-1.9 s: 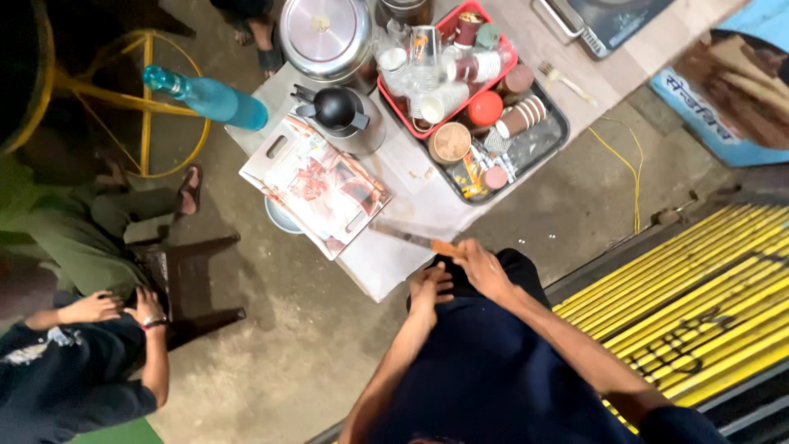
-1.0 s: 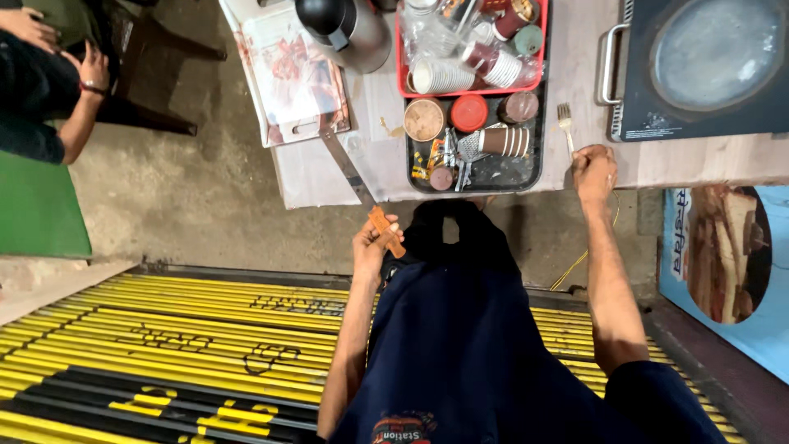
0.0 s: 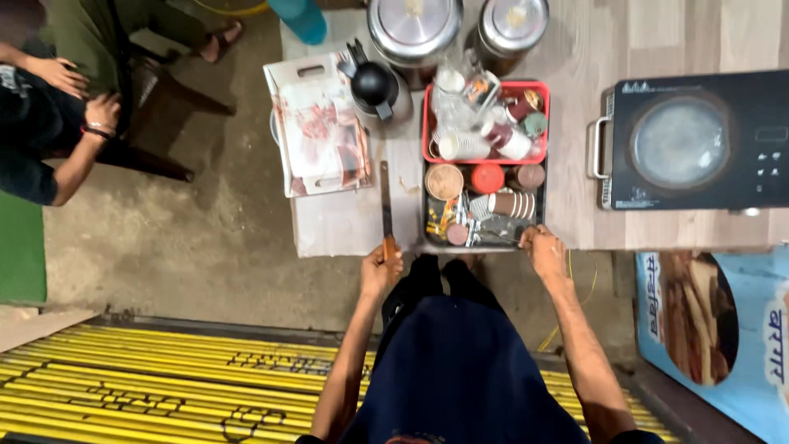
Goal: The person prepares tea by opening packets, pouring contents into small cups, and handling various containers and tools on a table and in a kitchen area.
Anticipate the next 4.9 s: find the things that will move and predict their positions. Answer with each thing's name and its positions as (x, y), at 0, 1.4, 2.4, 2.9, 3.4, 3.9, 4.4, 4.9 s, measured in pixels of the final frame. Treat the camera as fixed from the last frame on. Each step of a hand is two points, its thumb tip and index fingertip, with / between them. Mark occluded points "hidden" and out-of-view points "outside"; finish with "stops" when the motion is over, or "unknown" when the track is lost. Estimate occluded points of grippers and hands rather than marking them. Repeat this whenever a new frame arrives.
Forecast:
wooden-handled knife: (387, 216) (398, 196) stops
used maroon paper cup: (525, 104) (525, 104) (563, 121) (468, 183) (475, 191) (497, 187) (498, 186) (494, 181)
left hand: (399, 252)/(399, 248) (492, 186)/(481, 172) (557, 139)/(540, 89) (481, 197)/(434, 172) (486, 207)/(444, 180) (505, 207)/(465, 172) (497, 194)/(468, 173) (491, 197)/(481, 183)
right hand: (526, 241)/(525, 240) (551, 145)/(559, 140) (604, 191)/(603, 184) (560, 191)/(557, 185) (514, 206)/(509, 193) (508, 211)/(504, 192) (508, 203)/(509, 192) (501, 200)/(503, 184)

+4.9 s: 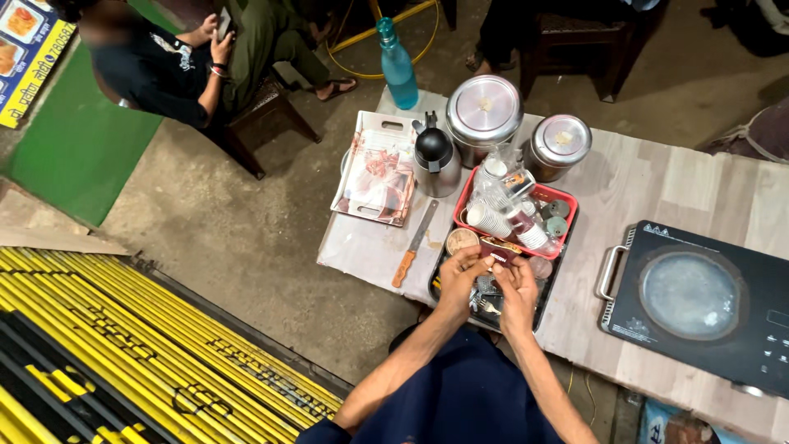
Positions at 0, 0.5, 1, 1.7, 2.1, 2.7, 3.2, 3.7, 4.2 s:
used maroon paper cup: (497, 250) (503, 252) (507, 250) (505, 247) (502, 246) (503, 249) (500, 255) (465, 257) (438, 267)
left hand: (489, 261)/(486, 248) (490, 257)/(488, 250) (502, 264)/(499, 245) (494, 254)/(495, 250) (491, 251)/(491, 251) (495, 258)/(492, 256) (493, 256)/(491, 256) (449, 262)/(444, 256) (416, 280)/(409, 267)
right hand: (497, 267)/(503, 256) (503, 263)/(500, 254) (512, 257)/(509, 251) (506, 256)/(504, 252) (501, 254)/(501, 252) (504, 258)/(500, 255) (502, 260)/(502, 256) (474, 264)/(469, 267) (451, 269)/(446, 271)

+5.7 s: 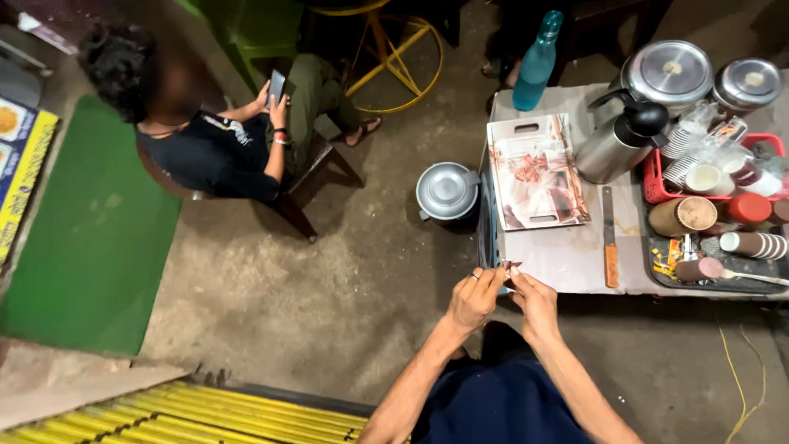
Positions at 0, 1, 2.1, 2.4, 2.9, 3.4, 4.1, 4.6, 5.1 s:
used maroon paper cup: (509, 269) (505, 189) (411, 171) hidden hidden hidden hidden hidden hidden
left hand: (496, 280)/(503, 266) (482, 195)/(493, 175) (410, 174)/(407, 172) (417, 167)/(417, 168) (417, 192)/(421, 195) (435, 208)/(436, 215) (449, 285)/(451, 298) (583, 244)/(570, 229) (623, 142)/(663, 99)
right hand: (516, 270)/(508, 270) (511, 201)/(505, 203) (448, 161)/(442, 167) (466, 181)/(459, 185) (495, 191)/(485, 193) (503, 225)/(493, 225) (502, 304)/(492, 301) (656, 340)/(646, 333) (670, 283)/(659, 279)

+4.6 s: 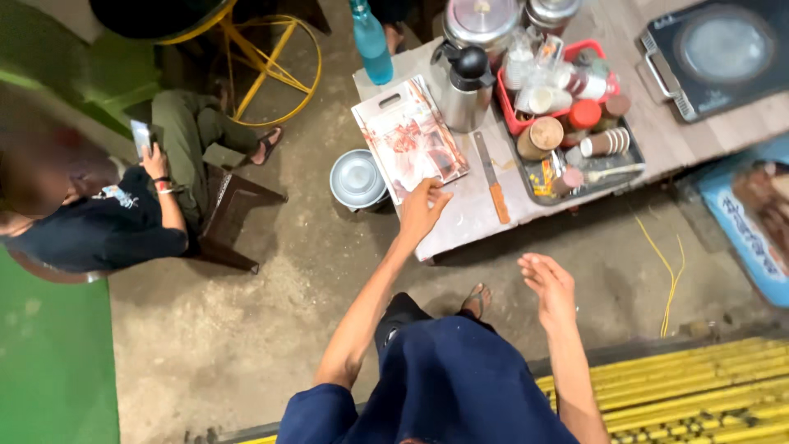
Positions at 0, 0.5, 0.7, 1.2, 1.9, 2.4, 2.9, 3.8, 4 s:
steel thermos flask: (465, 99) (465, 99) (465, 99) (482, 90) (449, 203) (453, 208) (462, 204) (458, 217) (458, 215)
black flask lid: (470, 63) (470, 63) (470, 63) (489, 63) (453, 172) (451, 184) (465, 174) (422, 189) (444, 183)
left hand: (450, 196)/(438, 186) (458, 90)/(471, 42) (462, 85)/(496, 45) (486, 94)/(503, 50) (472, 178)/(431, 173) (475, 188)/(439, 185) (482, 200)/(480, 178) (397, 187)/(408, 182) (431, 181)/(433, 176)
right hand: (534, 259)/(527, 255) (529, 206)/(523, 205) (531, 206)/(526, 205) (564, 153)/(556, 156) (475, 238)/(464, 226) (451, 260)/(444, 249) (465, 240)/(469, 243) (473, 242)/(490, 245) (474, 241)/(492, 245)

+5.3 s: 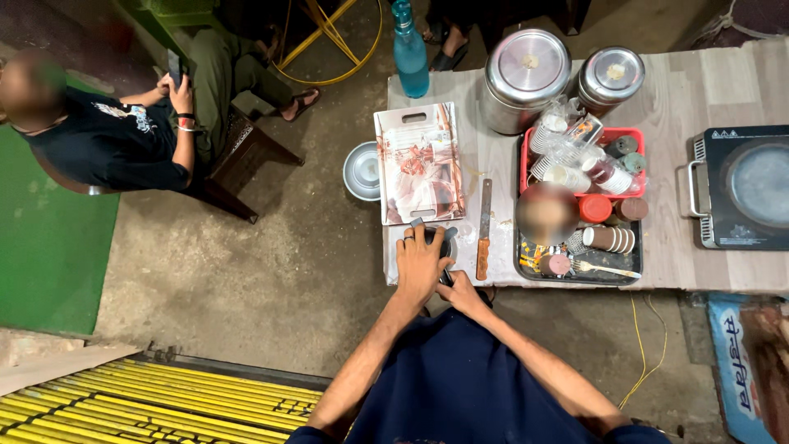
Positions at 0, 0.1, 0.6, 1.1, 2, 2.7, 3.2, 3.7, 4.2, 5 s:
left hand: (450, 262)/(440, 227) (452, 262)/(439, 227) (447, 260)/(432, 225) (440, 265)/(436, 227) (429, 277)/(449, 251) (409, 266)/(414, 232) (401, 256)/(417, 232) (412, 220)/(416, 216) (454, 251)/(420, 215) (466, 264)/(458, 245)
right hand: (434, 286)/(441, 293) (434, 286)/(443, 294) (437, 286)/(442, 291) (435, 285)/(438, 290) (431, 283)/(442, 291) (430, 284)/(444, 294) (430, 285)/(446, 295) (432, 284)/(448, 292) (435, 288)/(444, 294) (434, 277)/(436, 270)

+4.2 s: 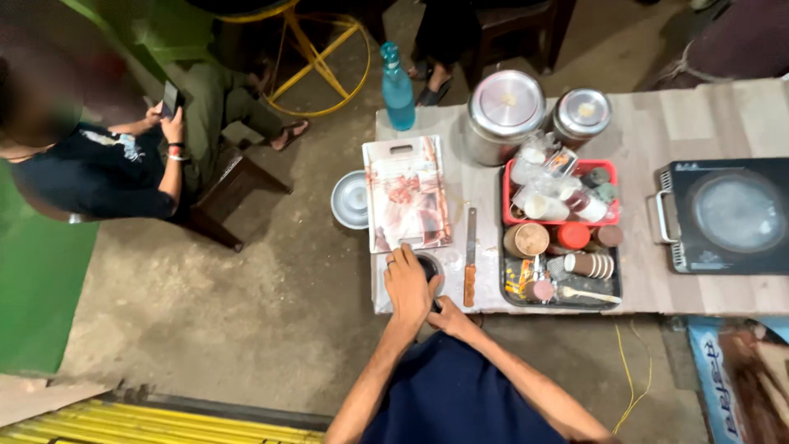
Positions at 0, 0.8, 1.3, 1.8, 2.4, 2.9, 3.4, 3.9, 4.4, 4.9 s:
steel thermos flask: (428, 271) (429, 273) (429, 272) (428, 273) (424, 275) (429, 274) (428, 274) (428, 273) (466, 195) (469, 176)
black flask lid: (423, 269) (422, 271) (424, 270) (423, 271) (421, 272) (423, 269) (423, 268) (425, 267) (479, 178) (480, 158)
left hand: (442, 277)/(408, 242) (455, 289)/(447, 271) (451, 278)/(403, 254) (439, 295)/(403, 257) (426, 286)/(404, 261) (442, 276)/(415, 265) (442, 276)/(414, 262) (432, 271)/(408, 255) (411, 288)/(397, 277) (418, 285)/(407, 284)
right hand: (424, 315)/(433, 321) (423, 304)/(425, 296) (420, 307)/(417, 286) (426, 312)/(434, 315) (428, 313)/(440, 321) (432, 317)/(433, 318) (431, 317)/(443, 323) (431, 296)/(444, 308) (473, 211)/(478, 222) (474, 185)/(481, 198)

